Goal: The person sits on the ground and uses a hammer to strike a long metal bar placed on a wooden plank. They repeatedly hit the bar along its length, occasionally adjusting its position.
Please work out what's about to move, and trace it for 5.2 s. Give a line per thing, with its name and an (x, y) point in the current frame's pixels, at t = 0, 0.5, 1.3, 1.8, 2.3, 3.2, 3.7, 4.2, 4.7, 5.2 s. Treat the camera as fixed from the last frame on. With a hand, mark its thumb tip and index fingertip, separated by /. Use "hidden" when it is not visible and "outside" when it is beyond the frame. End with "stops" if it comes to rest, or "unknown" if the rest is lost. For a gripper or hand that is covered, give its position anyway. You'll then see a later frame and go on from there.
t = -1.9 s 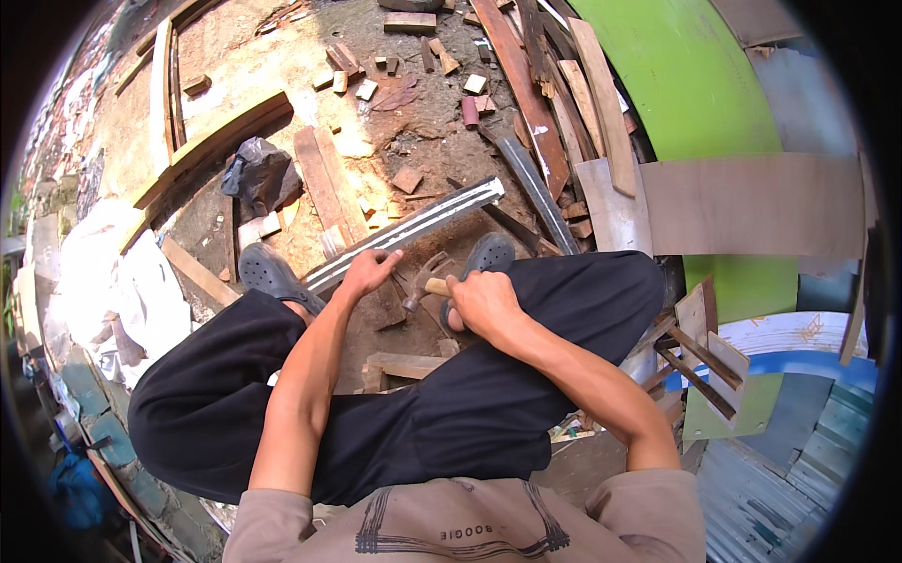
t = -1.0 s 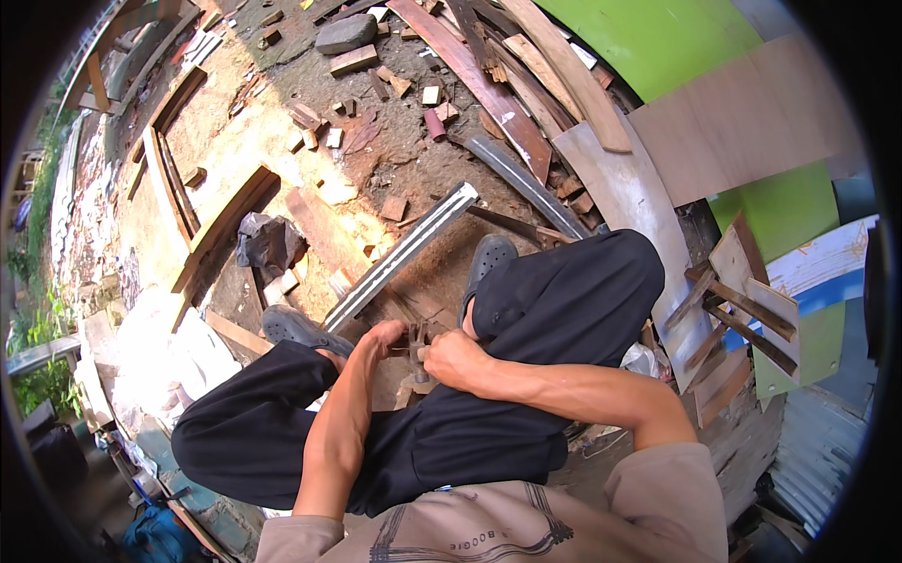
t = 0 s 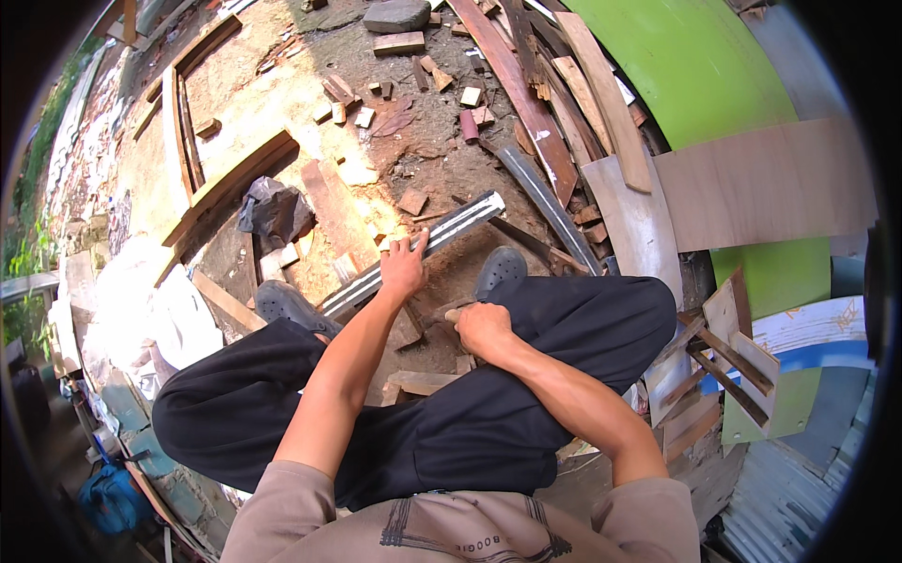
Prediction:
claw hammer with wooden handle: (454, 314) (453, 236) (475, 212) (443, 258) (455, 255) (443, 263) (430, 269) (435, 263) stops
long grey bar with white stripes: (411, 252) (402, 262) (397, 267) (400, 266) (403, 263) (404, 261) (405, 263) (403, 261) hidden hidden
left hand: (425, 271)/(423, 231) (375, 290)/(354, 263) (443, 296)/(432, 266) (417, 287)/(408, 260) (412, 262)/(406, 255) (398, 273)/(370, 257) (414, 297)/(375, 258) (412, 298)/(375, 257) unknown
right hand: (465, 323)/(469, 325) (477, 277)/(491, 262) (461, 241)/(473, 256) (451, 285)/(470, 285) (460, 284)/(479, 288) (448, 290)/(472, 291) (441, 293)/(452, 289) (446, 290)/(456, 287) (446, 289)/(458, 289) (451, 289)/(465, 288)

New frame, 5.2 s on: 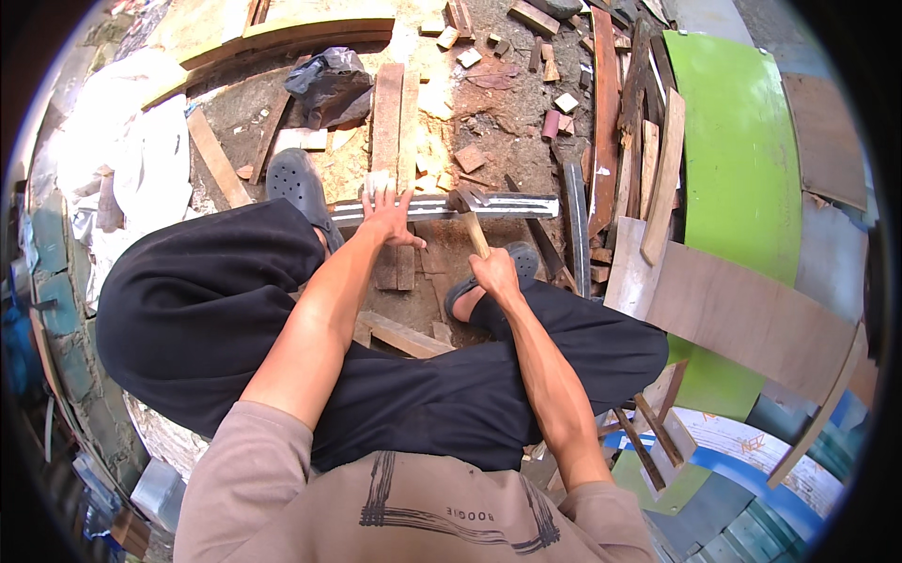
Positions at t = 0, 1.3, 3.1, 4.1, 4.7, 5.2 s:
claw hammer with wooden handle: (471, 221) (476, 205) (550, 207) (511, 224) (499, 263) (567, 217)
right hand: (475, 258)/(483, 263) (470, 241)/(475, 242) (520, 229)/(522, 243) (494, 250)/(497, 262) (505, 298)/(518, 304) (568, 247)/(584, 252)

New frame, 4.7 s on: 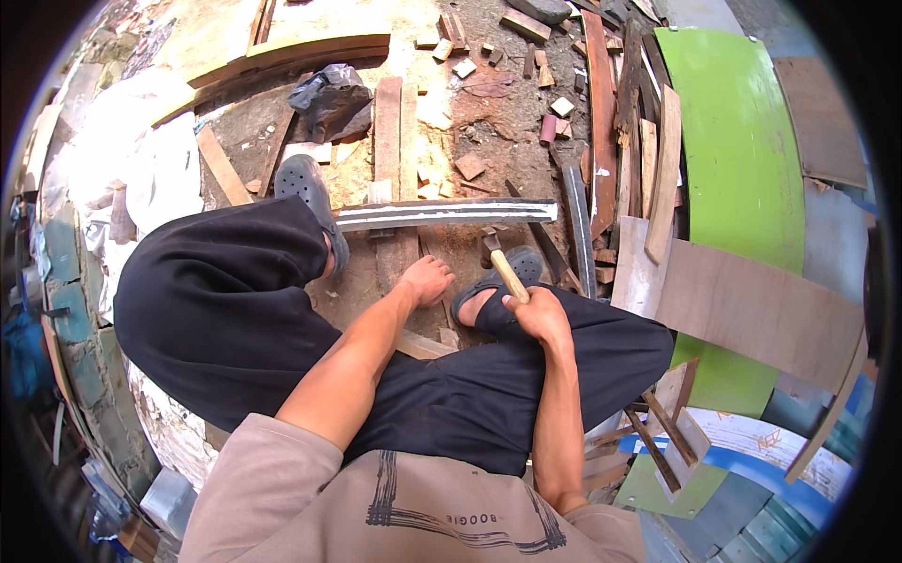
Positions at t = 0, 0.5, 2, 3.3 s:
claw hammer with wooden handle: (502, 265) (567, 218) (581, 144) (581, 144)
long grey bar with white stripes: (434, 213) (434, 213) (428, 208) (371, 217)
dark rusty machete: (544, 245) (544, 245) (563, 205) (594, 183)
left hand: (442, 290)/(447, 277) (433, 247)/(435, 211) (375, 247)/(356, 213) (340, 231)/(338, 215)
right hand: (509, 299)/(522, 305) (569, 247)/(585, 251) (609, 233)/(612, 228) (629, 222)/(627, 223)

